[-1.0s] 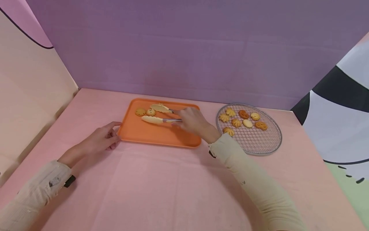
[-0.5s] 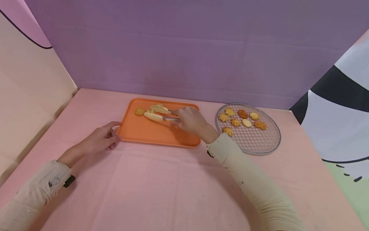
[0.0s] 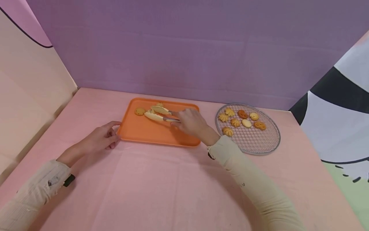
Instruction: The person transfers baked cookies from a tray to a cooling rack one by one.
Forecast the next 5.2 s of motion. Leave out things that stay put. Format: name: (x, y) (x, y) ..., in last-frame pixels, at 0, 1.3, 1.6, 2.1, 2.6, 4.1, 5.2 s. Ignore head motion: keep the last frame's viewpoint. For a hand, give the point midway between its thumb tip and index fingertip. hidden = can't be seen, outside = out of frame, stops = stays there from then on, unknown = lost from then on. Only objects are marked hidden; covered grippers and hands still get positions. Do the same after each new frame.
metal tongs with cream tips: (167, 117) (176, 121) (179, 123) (184, 128) (192, 132) (231, 137) (261, 144)
pale chocolate chip cookie: (150, 112) (158, 115) (160, 118) (163, 121) (171, 124) (209, 125) (239, 129)
right hand: (179, 119) (190, 124) (193, 127) (199, 132) (208, 137) (245, 143) (271, 151)

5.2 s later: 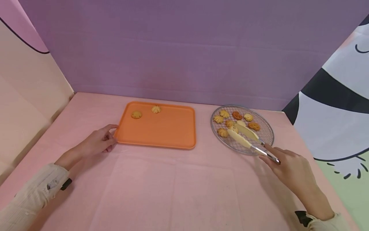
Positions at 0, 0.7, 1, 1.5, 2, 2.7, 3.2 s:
metal tongs with cream tips: (255, 143) (258, 146) (258, 147) (257, 146) (248, 141) (220, 136) (204, 133)
right hand: (265, 149) (269, 152) (269, 152) (269, 152) (259, 148) (232, 142) (218, 138)

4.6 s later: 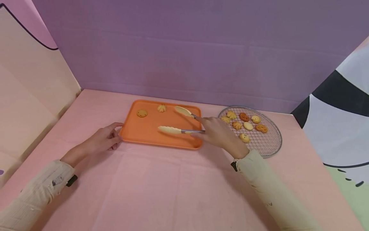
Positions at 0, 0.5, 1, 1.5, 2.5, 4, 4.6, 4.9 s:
metal tongs with cream tips: (187, 124) (181, 120) (175, 117) (172, 115) (169, 121) (201, 131) (222, 136) (233, 139)
star-shaped swirl cookie: (161, 108) (161, 108) (161, 108) (159, 108) (152, 115) (180, 122) (200, 123) (210, 124)
right hand: (200, 127) (192, 122) (187, 120) (185, 119) (181, 123) (215, 138) (234, 143) (245, 146)

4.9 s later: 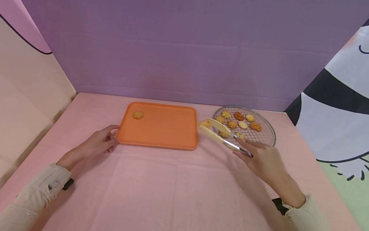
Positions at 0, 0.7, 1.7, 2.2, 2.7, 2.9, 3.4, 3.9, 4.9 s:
metal tongs with cream tips: (227, 138) (252, 141) (275, 148) (278, 150) (278, 151) (278, 150) (279, 149) (270, 146) (233, 145)
star-shaped swirl cookie: (205, 124) (230, 127) (252, 130) (258, 135) (258, 137) stops
right hand: (240, 144) (263, 150) (284, 155) (288, 158) (287, 159) (288, 159) (289, 158) (279, 153) (246, 151)

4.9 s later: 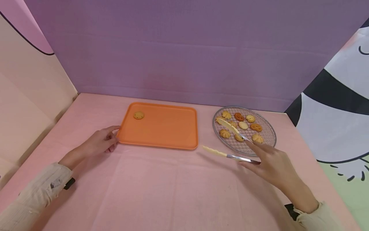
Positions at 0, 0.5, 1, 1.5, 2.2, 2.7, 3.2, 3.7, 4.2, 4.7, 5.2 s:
metal tongs with cream tips: (234, 145) (210, 141) (189, 134) (176, 126) (162, 126) (157, 123) (152, 120) (151, 118) (156, 116) (161, 117) (167, 116)
round golden brown cookie: (139, 116) (139, 116) (139, 116) (139, 116) (139, 116) (139, 116) (139, 116) (138, 114) (142, 112) (146, 112) (152, 111)
right hand: (246, 151) (223, 145) (203, 137) (191, 130) (176, 129) (173, 129) (167, 126) (166, 124) (170, 121) (175, 121) (180, 121)

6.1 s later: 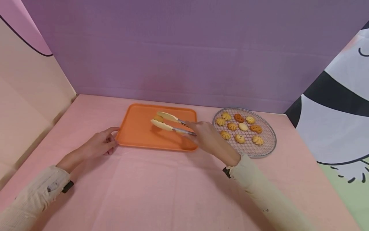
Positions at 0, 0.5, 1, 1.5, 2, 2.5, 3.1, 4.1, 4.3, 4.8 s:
metal tongs with cream tips: (176, 125) (184, 129) (196, 134) (211, 139) (234, 146) (255, 155) (274, 161) (254, 163) (243, 163) (224, 163)
round golden brown cookie: (159, 119) (165, 122) (177, 126) (192, 131) (213, 134) (234, 140) (251, 145) (250, 150) stops
right hand: (190, 129) (199, 134) (212, 139) (226, 146) (248, 154) (267, 163) (285, 170) (268, 171) (257, 169) (238, 167)

